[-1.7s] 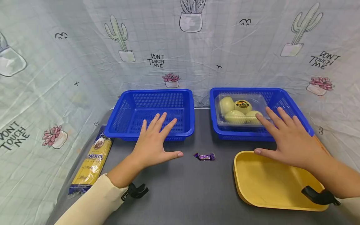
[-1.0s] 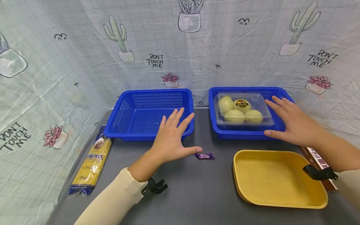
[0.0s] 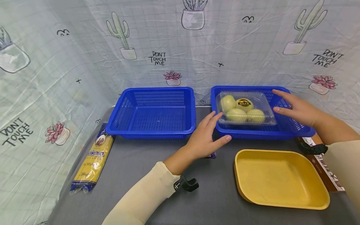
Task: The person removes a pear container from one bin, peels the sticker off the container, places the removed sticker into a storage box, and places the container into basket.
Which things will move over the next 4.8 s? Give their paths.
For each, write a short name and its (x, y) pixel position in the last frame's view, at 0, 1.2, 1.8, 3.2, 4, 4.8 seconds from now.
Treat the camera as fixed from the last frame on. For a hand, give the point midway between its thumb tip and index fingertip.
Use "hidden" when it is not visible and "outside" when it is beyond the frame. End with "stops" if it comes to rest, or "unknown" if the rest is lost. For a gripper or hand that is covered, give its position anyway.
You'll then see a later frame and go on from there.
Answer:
clear plastic container of pears: (245, 109) (245, 109) (244, 108) (245, 107) (246, 105) (259, 97)
round black and yellow sticker: (244, 103) (244, 103) (243, 103) (243, 101) (244, 99) (257, 90)
left hand: (226, 125) (221, 120) (220, 120) (220, 118) (220, 119) (221, 114)
right hand: (272, 99) (266, 97) (261, 98) (262, 93) (263, 92) (280, 84)

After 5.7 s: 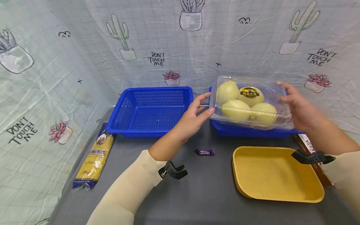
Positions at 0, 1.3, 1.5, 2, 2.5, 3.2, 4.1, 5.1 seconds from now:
clear plastic container of pears: (250, 103) (183, 135) (172, 140) (158, 153) (153, 161) (152, 165) stops
round black and yellow sticker: (249, 93) (181, 124) (171, 130) (157, 143) (153, 153) (151, 156) stops
left hand: (212, 101) (145, 126) (138, 129) (123, 140) (122, 148) (124, 154) stops
right hand: (277, 90) (212, 115) (200, 121) (186, 136) (179, 146) (176, 149) (176, 147) (159, 154)

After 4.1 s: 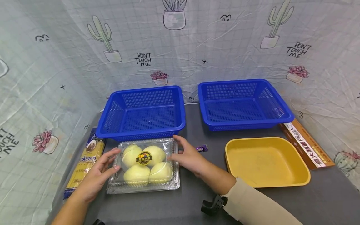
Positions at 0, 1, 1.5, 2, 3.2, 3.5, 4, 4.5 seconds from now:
round black and yellow sticker: (144, 158) (144, 158) (144, 158) (144, 158) (140, 161) (138, 165) (146, 174) (161, 168)
right hand: (169, 146) (152, 154) (150, 155) (147, 158) (141, 161) (141, 165) (145, 168) (161, 162)

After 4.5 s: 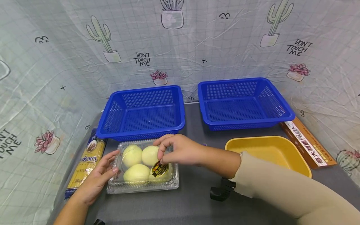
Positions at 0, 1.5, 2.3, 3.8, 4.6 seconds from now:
round black and yellow sticker: (160, 168) (222, 167) (247, 166) (242, 169) (242, 169)
left hand: (117, 160) (117, 160) (116, 159) (115, 158) (93, 142)
right hand: (159, 162) (223, 159) (247, 159) (245, 163) (233, 152)

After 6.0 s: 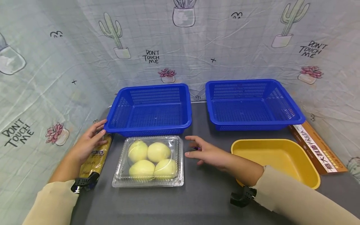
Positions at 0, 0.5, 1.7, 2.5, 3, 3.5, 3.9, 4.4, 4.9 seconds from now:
clear plastic container of pears: (149, 161) (149, 161) (148, 162) (147, 162) (147, 163) (145, 162) (146, 148) (151, 122) (152, 103)
right hand: (185, 145) (175, 146) (171, 150) (171, 150) (173, 150) (173, 146) (179, 131) (182, 104) (178, 87)

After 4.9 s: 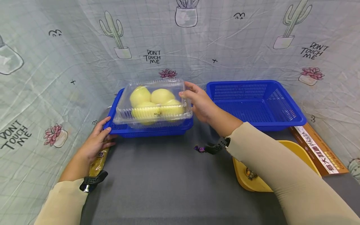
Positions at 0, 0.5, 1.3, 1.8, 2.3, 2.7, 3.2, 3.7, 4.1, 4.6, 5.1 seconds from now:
clear plastic container of pears: (154, 104) (155, 99) (151, 107) (146, 107) (143, 107) (143, 107) (143, 107) (143, 108) (145, 109) stops
right hand: (181, 88) (177, 84) (167, 90) (160, 90) (156, 88) (158, 90) (158, 91) (161, 96) (163, 99) (165, 97) (169, 96)

